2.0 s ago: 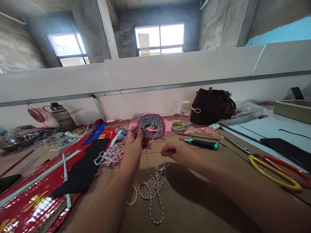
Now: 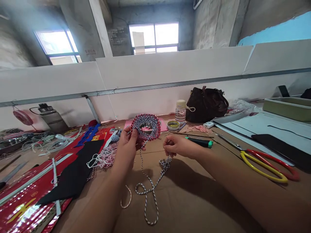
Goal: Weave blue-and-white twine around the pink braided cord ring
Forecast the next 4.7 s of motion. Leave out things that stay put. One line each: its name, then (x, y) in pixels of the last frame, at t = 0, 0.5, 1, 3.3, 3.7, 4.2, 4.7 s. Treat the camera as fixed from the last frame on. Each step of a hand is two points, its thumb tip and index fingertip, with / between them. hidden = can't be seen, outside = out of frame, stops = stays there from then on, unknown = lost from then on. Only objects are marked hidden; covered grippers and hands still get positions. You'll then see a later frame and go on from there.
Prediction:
pink braided cord ring: (146, 127) (142, 125) (147, 126) (156, 130) (149, 128) stops
blue-and-white twine: (153, 186) (147, 188) (149, 187) hidden (150, 185) (150, 183) (148, 179)
left hand: (140, 127)/(135, 128) (134, 126)/(130, 126) (140, 128)/(135, 127) (147, 130)/(146, 131) (141, 127)/(140, 130) stops
right hand: (165, 147)/(164, 148) (164, 140)/(160, 142) (160, 147)/(154, 148) unknown

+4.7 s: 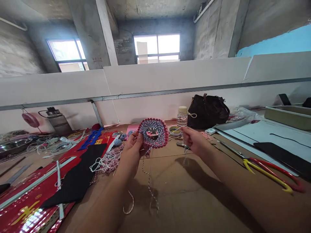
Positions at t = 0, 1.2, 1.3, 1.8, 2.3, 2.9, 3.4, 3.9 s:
pink braided cord ring: (154, 133) (156, 136) (156, 136) (158, 136) stops
blue-and-white twine: (151, 184) (177, 155) (185, 151) (169, 165) (179, 153) (176, 162) (177, 158) (175, 155)
right hand: (180, 126)/(181, 131) (178, 130)/(179, 135) (184, 125)/(185, 130) (161, 153)/(164, 153) (174, 133)/(173, 133) (163, 151)/(167, 154) (167, 144)/(167, 148) (173, 134)/(174, 135)

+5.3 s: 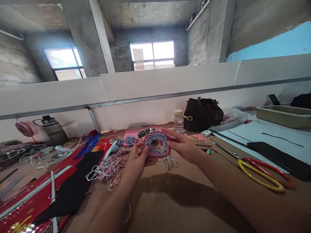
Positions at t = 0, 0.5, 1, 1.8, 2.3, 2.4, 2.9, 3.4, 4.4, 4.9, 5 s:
pink braided cord ring: (157, 143) (161, 145) (149, 139) (147, 136) (150, 137) stops
blue-and-white twine: (169, 163) (169, 164) (163, 157) (153, 160) (160, 160) (160, 161) (154, 160) (163, 182) (158, 187) stops
left hand: (150, 144)/(145, 144) (155, 148)/(152, 148) (145, 144)/(141, 144) (143, 142)/(138, 140) (146, 144)/(142, 140) (147, 145)/(143, 140) (146, 144)/(141, 141) (146, 144)/(142, 141) (146, 144)/(142, 141) (149, 145)/(145, 141) (146, 143)/(142, 142)
right hand: (167, 141)/(161, 129) (167, 138)/(162, 140) (172, 134)/(170, 136) (162, 146)/(162, 148) (167, 138)/(170, 140) (166, 139)/(167, 139) (156, 173)/(156, 177) (164, 140)/(164, 142) (160, 148)/(162, 151) (160, 150)/(163, 155) (154, 163)/(159, 168)

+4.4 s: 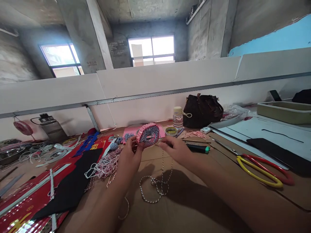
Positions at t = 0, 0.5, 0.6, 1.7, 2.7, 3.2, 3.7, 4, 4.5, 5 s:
left hand: (144, 141)/(140, 138) (147, 142)/(143, 139) (144, 140)/(140, 139) (137, 136)/(136, 139) (138, 136)/(137, 136) (137, 136)/(136, 136) (144, 139)/(142, 139) (142, 138)/(141, 138) stops
right hand: (159, 145)/(160, 148) (158, 147)/(161, 152) (152, 161)/(157, 165) (161, 157)/(145, 152) (160, 148)/(156, 148) (160, 148)/(155, 148) (155, 159)/(153, 162) (153, 163)/(147, 161) (156, 159)/(151, 151) (158, 143)/(155, 152)

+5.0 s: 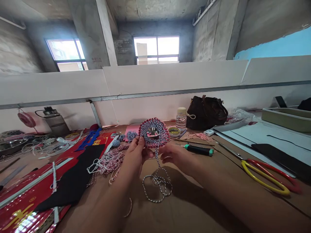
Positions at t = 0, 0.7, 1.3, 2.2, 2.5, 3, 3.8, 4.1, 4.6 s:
blue-and-white twine: (157, 182) (154, 178) (153, 176) (162, 170) (163, 169) (163, 169) (166, 157) (169, 159) (183, 152)
right hand: (163, 142)/(159, 152) (176, 129)/(177, 132) (167, 152)/(168, 155) (162, 150)/(168, 154) (165, 146)/(171, 148) (167, 143)/(170, 145) (166, 141)/(167, 143) (170, 137)/(173, 141) (187, 125)/(191, 131)

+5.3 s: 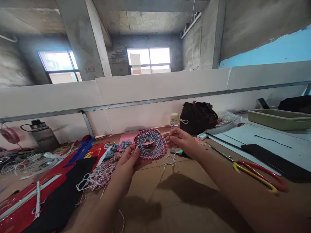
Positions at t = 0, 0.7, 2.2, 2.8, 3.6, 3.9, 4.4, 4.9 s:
pink braided cord ring: (151, 144) (152, 146) (152, 147) (152, 150) (145, 148) (140, 147) (144, 145) (146, 146)
blue-and-white twine: (169, 163) (171, 162) (169, 164) (165, 168) (156, 162) (140, 180) (155, 161) (151, 160)
left hand: (143, 147)/(140, 146) (145, 148)/(143, 147) (145, 149)/(143, 150) (144, 150)/(141, 151) (139, 149)/(135, 151) (134, 148)/(131, 150) (138, 150)/(135, 148) (138, 151)/(135, 149)
right hand: (169, 137)/(169, 136) (167, 140)/(167, 141) (165, 141)/(163, 136) (162, 146)/(153, 146) (158, 162)/(156, 167) outside (159, 142)/(158, 147) (148, 163)/(149, 168)

